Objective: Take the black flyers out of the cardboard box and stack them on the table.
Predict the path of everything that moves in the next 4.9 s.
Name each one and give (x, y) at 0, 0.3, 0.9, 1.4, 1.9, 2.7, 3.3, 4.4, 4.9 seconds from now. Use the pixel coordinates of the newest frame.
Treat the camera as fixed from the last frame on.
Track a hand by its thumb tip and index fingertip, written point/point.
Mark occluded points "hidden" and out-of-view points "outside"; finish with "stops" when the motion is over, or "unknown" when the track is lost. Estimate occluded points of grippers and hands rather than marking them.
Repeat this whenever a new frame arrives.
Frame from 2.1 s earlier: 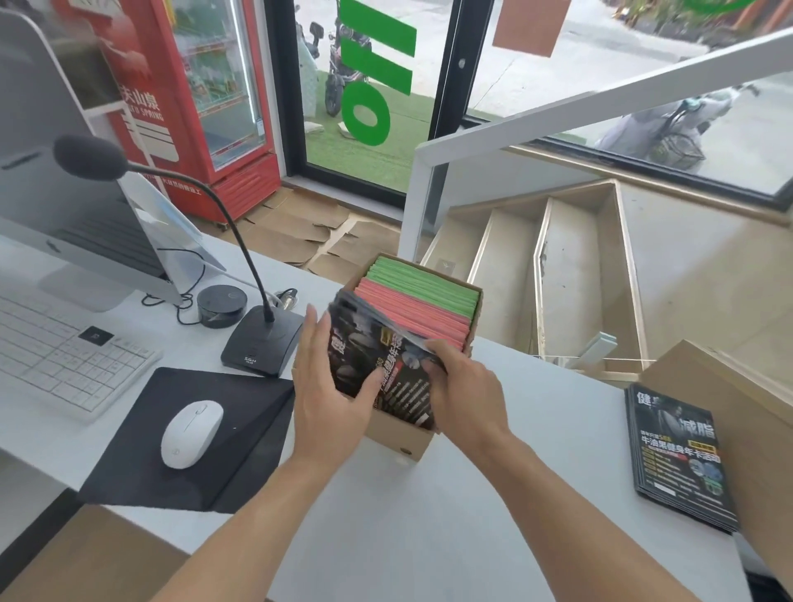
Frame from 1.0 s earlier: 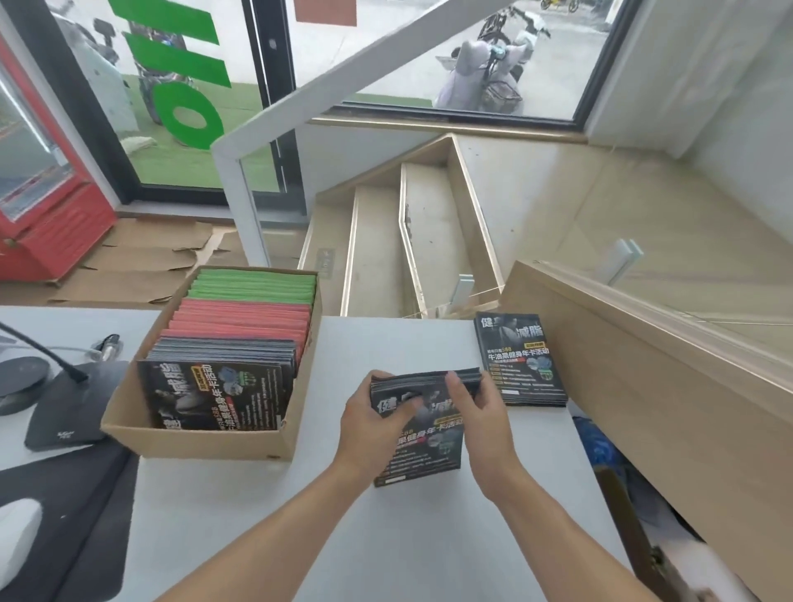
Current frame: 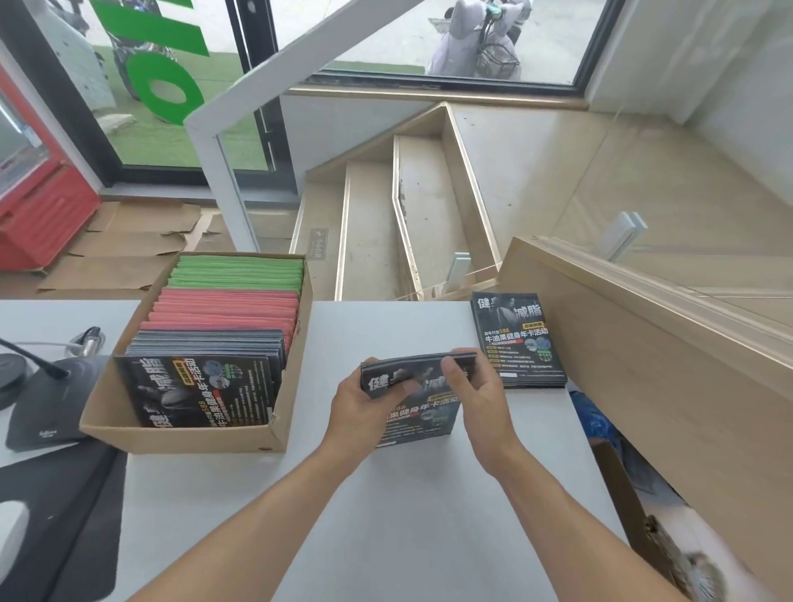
bunch of black flyers: (416, 398) (414, 377) (430, 344) (448, 339) stops
bunch of black flyers: (198, 392) (198, 392) (198, 392) (198, 392) (198, 392) (203, 389) (196, 398) (412, 389) (403, 407)
left hand: (415, 384)/(404, 375) (409, 338)/(400, 335) (422, 333)/(415, 328) (446, 327)/(428, 323) (424, 339)/(405, 314) (158, 378)/(131, 338) (159, 387)/(145, 363) (386, 386)/(386, 365) (388, 376)/(366, 356)
right hand: (439, 360)/(439, 361) (449, 386)/(445, 380) (482, 328)/(481, 315) (487, 346)/(492, 324) (487, 350)/(494, 325) (236, 377)/(222, 339) (229, 393)/(212, 381) (435, 380)/(435, 354) (436, 358)/(431, 370)

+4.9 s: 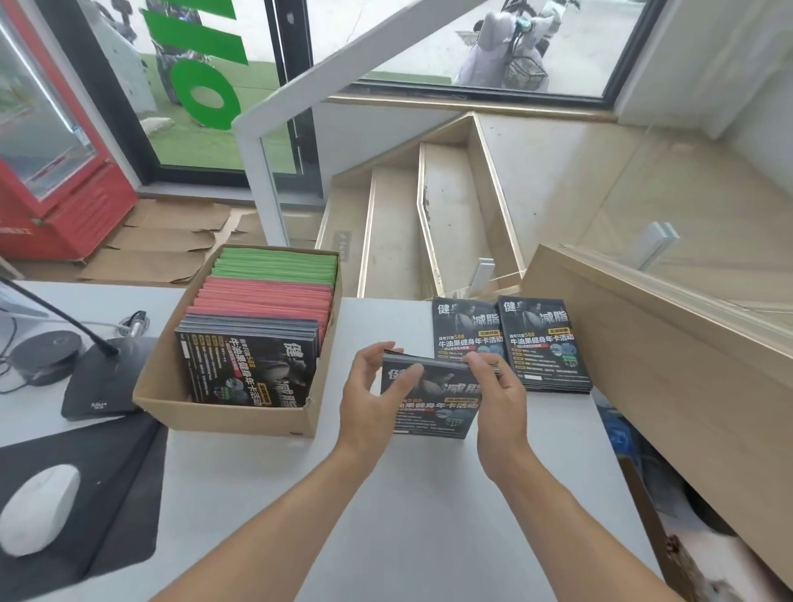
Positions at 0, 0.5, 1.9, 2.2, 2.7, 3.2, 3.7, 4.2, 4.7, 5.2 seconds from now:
bunch of black flyers: (434, 397) (434, 400) (466, 339) stops
left hand: (422, 365)/(400, 346) (439, 398)/(417, 355) (453, 329)/(438, 325) (457, 330)/(446, 326) (467, 345)/(441, 318) (465, 383)/(430, 324) (469, 386)/(435, 322) (313, 325)/(309, 301) (238, 364)/(215, 318) (236, 367)/(215, 326)
right hand: (468, 352)/(462, 363) (470, 352)/(462, 370) (507, 328)/(506, 333) (526, 344)/(523, 328) (534, 349)/(523, 329) (466, 309)/(458, 290) (464, 310)/(456, 287) (384, 330)/(361, 309) (282, 369)/(276, 327) (290, 376)/(279, 335)

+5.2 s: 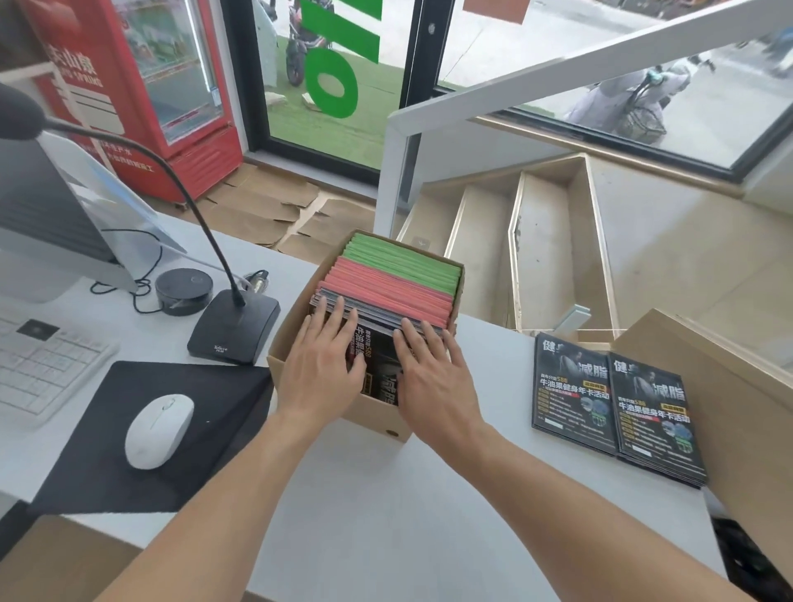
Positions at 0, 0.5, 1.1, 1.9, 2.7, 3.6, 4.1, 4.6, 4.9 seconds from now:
bunch of black flyers: (374, 361) (368, 365) (415, 339) (547, 457) (543, 454) (581, 465) (577, 472) (560, 460) (571, 406)
left hand: (359, 353)/(349, 307) (348, 353)/(347, 319) (416, 318)/(415, 325) (520, 416)/(532, 436) (529, 402)/(532, 407) (580, 453)/(572, 433) (575, 460)/(570, 440) (565, 444)/(558, 424) (552, 374)/(543, 370)
right hand: (406, 376)/(404, 333) (417, 380)/(395, 356) (465, 288)/(454, 260) (590, 457)/(571, 451) (584, 445)/(565, 441) (654, 441)/(603, 434) (659, 435)/(626, 458) (588, 478)/(586, 467) (608, 412)/(605, 408)

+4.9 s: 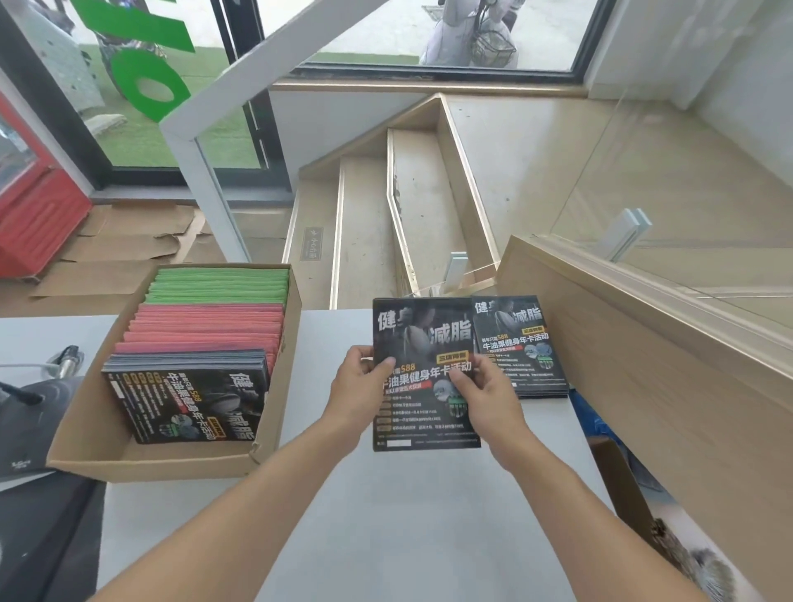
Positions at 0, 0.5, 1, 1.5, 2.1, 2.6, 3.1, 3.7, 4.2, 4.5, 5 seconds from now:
bunch of black flyers: (424, 374) (432, 343) (442, 347) stops
bunch of black flyers: (190, 406) (190, 406) (190, 406) (190, 406) (190, 406) (190, 406) (190, 406) (190, 415) (194, 411) (194, 410) (183, 421)
left hand: (388, 353)/(383, 352) (398, 333)/(395, 329) (419, 343)/(418, 340) (419, 340)/(386, 324) (318, 348)/(310, 318) (179, 403)/(145, 359) (173, 402)/(152, 367) (172, 409)/(137, 377) (173, 411)/(151, 379) (181, 410)/(153, 368) (156, 413)/(127, 407)
right hand: (452, 369)/(449, 366) (491, 345)/(489, 327) (495, 347)/(490, 328) (491, 341)/(490, 320) (374, 355)/(363, 339) (225, 400)/(216, 350) (235, 411)/(214, 361) (238, 419)/(202, 387) (237, 415)/(218, 376) (236, 420)/(213, 373) (217, 402)/(191, 385)

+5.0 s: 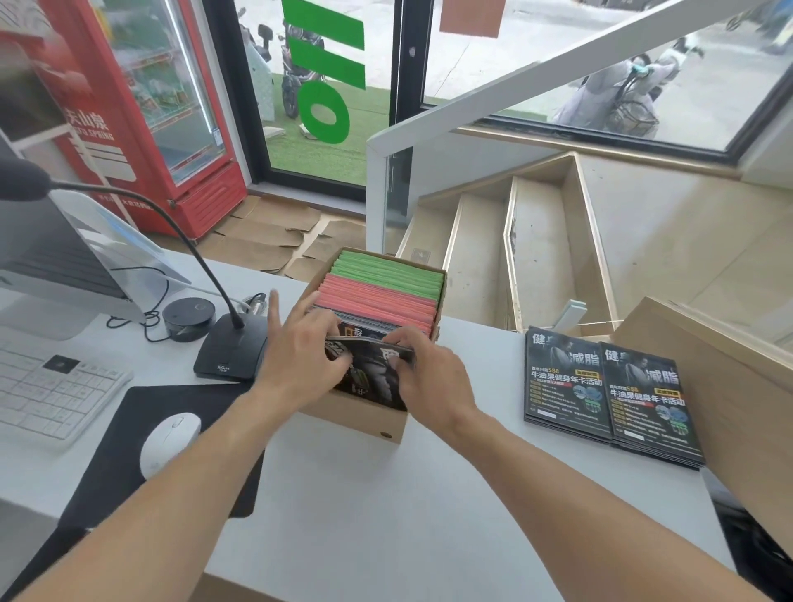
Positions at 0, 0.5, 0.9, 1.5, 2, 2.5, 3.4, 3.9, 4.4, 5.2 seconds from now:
bunch of black flyers: (368, 366) (459, 388) (576, 428) (595, 451) (575, 445) (583, 370) (576, 374) stops
left hand: (345, 355)/(333, 343) (449, 347)/(459, 345) (548, 422)/(549, 409) (580, 438)/(579, 431) (565, 422)/(561, 421) (563, 362)/(549, 325) (570, 371)/(541, 336) (553, 370)/(538, 332) (369, 350)/(371, 306) (367, 371)/(365, 321)
right hand: (400, 359)/(387, 339) (520, 329)/(532, 314) (606, 428)/(606, 409) (607, 450)/(615, 428) (591, 464)/(596, 446) (612, 379)/(623, 360) (550, 430)/(561, 372) (547, 421)/(560, 371) (392, 363)/(390, 320) (400, 373)/(397, 326)

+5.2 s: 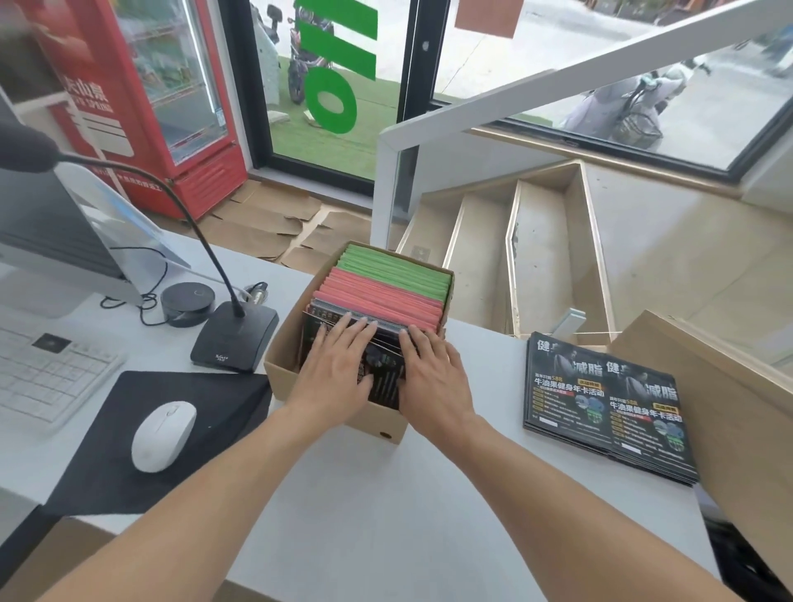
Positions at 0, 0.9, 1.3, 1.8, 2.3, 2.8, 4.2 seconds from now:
bunch of black flyers: (375, 360) (416, 336) (554, 420) (573, 455) (573, 437) (569, 435) (561, 467)
left hand: (371, 369)/(372, 318) (415, 312)/(405, 310) (537, 382)/(535, 371) (543, 406)/(566, 381) (544, 399)/(570, 383) (541, 401)/(544, 348) (543, 428)/(540, 345)
right hand: (405, 374)/(404, 326) (461, 320)/(485, 284) (579, 408)/(579, 389) (601, 427)/(621, 390) (593, 424)/(597, 391) (590, 414)/(614, 377) (560, 424)/(545, 355)

